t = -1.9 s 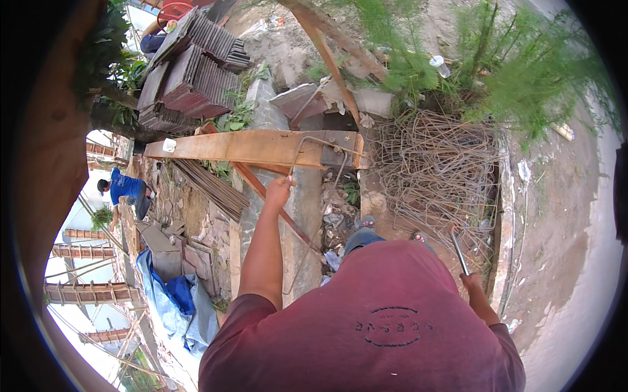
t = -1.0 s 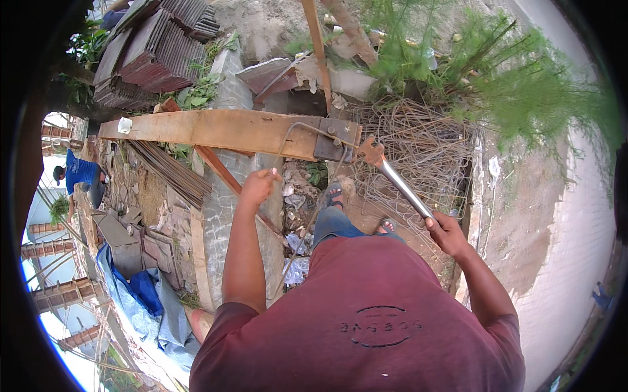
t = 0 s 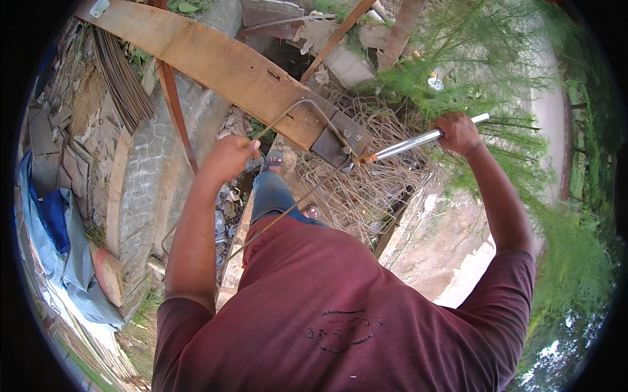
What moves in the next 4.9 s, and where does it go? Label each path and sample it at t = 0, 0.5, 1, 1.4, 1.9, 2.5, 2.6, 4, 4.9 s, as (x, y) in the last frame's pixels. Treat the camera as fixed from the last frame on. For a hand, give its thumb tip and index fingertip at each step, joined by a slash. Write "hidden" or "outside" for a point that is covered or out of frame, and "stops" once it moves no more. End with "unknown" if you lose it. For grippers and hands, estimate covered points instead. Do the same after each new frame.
chrome-handled rebar bending wrench: (420, 140) (416, 138) (386, 195) (398, 190) (361, 224) (378, 252) (369, 261) (337, 293) (308, 139)
thin steel rebar rod: (348, 160) (348, 152) (329, 134) (335, 125) (345, 138) (347, 168) (347, 173) hidden hidden
left hand: (257, 144)/(251, 156) (258, 137)/(254, 152) (249, 128)/(245, 143) (254, 121)/(250, 135) (267, 120)/(261, 133) (276, 204)/(273, 209) (277, 215)/(273, 218) (195, 249)/(192, 245) (185, 220)/(189, 223)
right hand: (441, 133)/(436, 129) (457, 136)/(459, 134) (421, 225)/(429, 229) (419, 225)/(430, 228) (357, 268)/(360, 277) (366, 277)/(364, 282) (359, 282)/(358, 286) (337, 304)/(340, 302) (304, 183)/(306, 194)

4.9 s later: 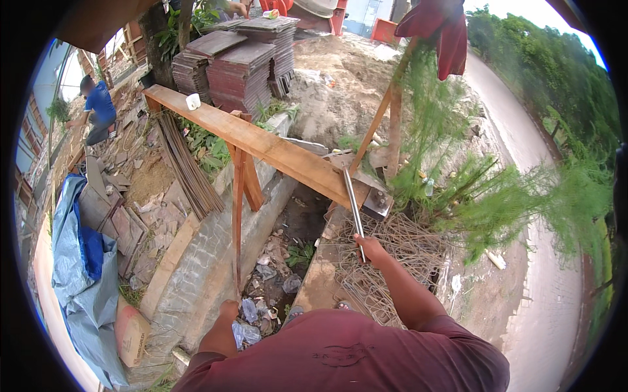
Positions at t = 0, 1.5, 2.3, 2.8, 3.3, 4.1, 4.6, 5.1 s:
chrome-handled rebar bending wrench: (354, 209) (326, 174) stops
left hand: (237, 304)/(239, 308) (259, 319)/(260, 317) (243, 300)/(241, 299) (237, 303)/(237, 303) (249, 258)/(248, 261) (244, 284)/(242, 286) (247, 276)/(245, 281) (248, 288)/(246, 289)
right hand: (356, 236)/(358, 246) (353, 179)/(360, 171) (368, 167)/(379, 159) (373, 188)/(381, 189) stops

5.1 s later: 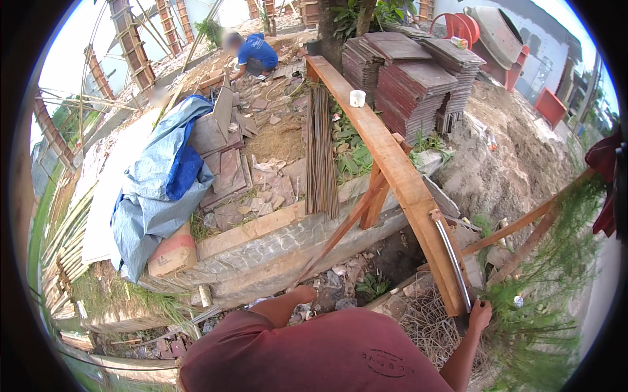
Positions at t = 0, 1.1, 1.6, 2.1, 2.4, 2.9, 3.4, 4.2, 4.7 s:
chrome-handled rebar bending wrench: (453, 261) (453, 261) (453, 261) (453, 261) (453, 261) (453, 261) (453, 261) (453, 261) (445, 230)
thin steel rebar rod: hidden hidden hidden hidden hidden (334, 176) (347, 194) (304, 246) (299, 243)
left hand: (311, 299)/(309, 298) (276, 317)/(276, 316) (319, 305)/(317, 307) (338, 266)/(335, 268) (342, 228)/(335, 232) (337, 230)/(341, 231) (359, 269)/(361, 275) (294, 310)/(296, 314) (297, 317)/(298, 320)
right hand: (480, 301)/(481, 304) (480, 279)/(487, 279) (402, 190)/(410, 176) (402, 192)/(405, 172) (402, 193)/(403, 172) (403, 195)/(406, 173) (404, 197)/(406, 175) (442, 231)/(449, 220) (444, 236)/(449, 228)

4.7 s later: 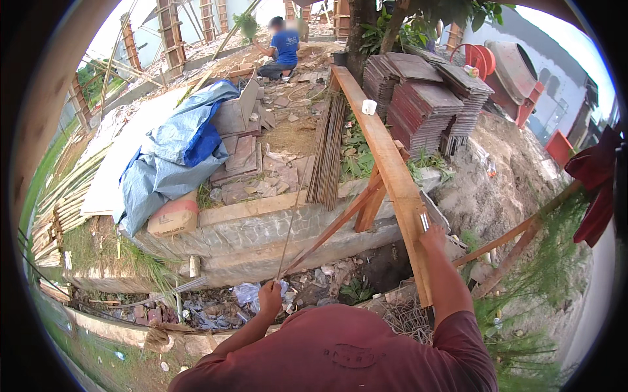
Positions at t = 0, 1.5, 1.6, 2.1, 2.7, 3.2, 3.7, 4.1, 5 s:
chrome-handled rebar bending wrench: (427, 227) (466, 391) (457, 391) (458, 390) outside outside outside (482, 386) (484, 329)
thin steel rebar rod: (293, 216) (461, 302) (448, 317) (443, 315) (438, 311) (438, 311) (438, 325) stops
left hand: (278, 284)/(279, 288) (342, 328)/(341, 318) (362, 319)/(363, 307) (436, 272)/(435, 254) (436, 263)/(431, 245) (434, 264)/(429, 246) stops
right hand: (425, 235)/(432, 229) (452, 382)/(458, 378) (444, 386)/(451, 382) (446, 391)/(451, 386) outside outside outside (467, 390)/outside (472, 337)/(475, 332)

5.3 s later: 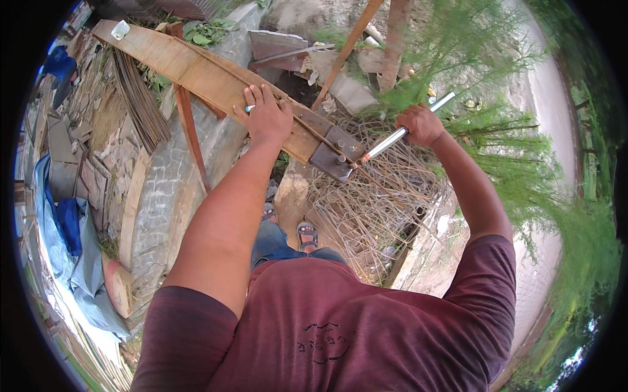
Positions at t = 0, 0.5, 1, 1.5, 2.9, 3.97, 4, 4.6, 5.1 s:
chrome-handled rebar bending wrench: (406, 129) (407, 140) (412, 138) (407, 159) (401, 197) (353, 235) (353, 231) (379, 203) (412, 70)
thin steel rebar rod: (350, 164) (348, 161) (346, 152) (337, 155) (321, 180) (308, 150) (309, 147) (336, 150) (142, 94)
left hand: (280, 103)/(260, 86) (279, 100)/(260, 83) (279, 92)/(256, 75) (231, 279)/(213, 264) (215, 314)/(210, 314) (191, 296)/(184, 296) (195, 293)/(188, 293) (258, 258)/(249, 260) (184, 283)/(196, 287)
right hand: (408, 133)/(403, 127) (425, 138)/(426, 134) (437, 139)/(439, 135) (431, 171)/(431, 169) (410, 217)/(420, 217) (361, 268)/(360, 281) (362, 266)/(361, 279) (385, 249)/(389, 245) (404, 172)/(414, 163)

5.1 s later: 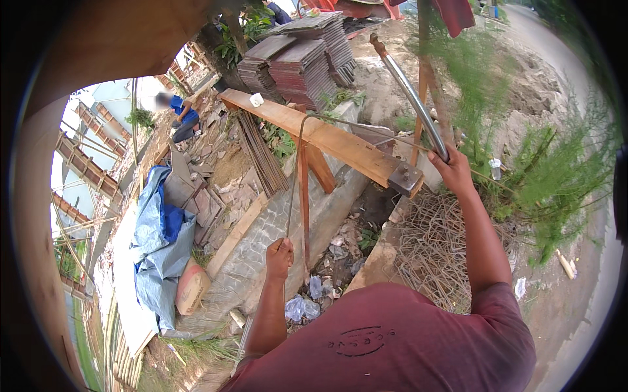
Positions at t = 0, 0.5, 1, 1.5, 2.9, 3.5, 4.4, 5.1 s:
chrome-handled rebar bending wrench: (418, 103) (432, 156) (448, 178) (448, 186) (476, 201) (475, 195) (463, 188) (467, 203)
thin steel rebar rod: (306, 118) (350, 163) (384, 168) (389, 166) (391, 167) (391, 166) (383, 159) (389, 156)
left hand: (287, 238)/(292, 251) (321, 257)/(325, 265) (333, 231)/(329, 238) (324, 212)/(319, 219) (369, 182)/(369, 185) (369, 180)/(370, 184) (277, 227)/(274, 226) (274, 240)/(273, 233)
right hand: (432, 155)/(441, 155) (451, 195)/(461, 197) (459, 212)/(466, 213) (452, 226)/(459, 231) (501, 183)/(502, 181) (494, 181)/(494, 181) (487, 191)/(488, 191) (483, 220)/(489, 218)

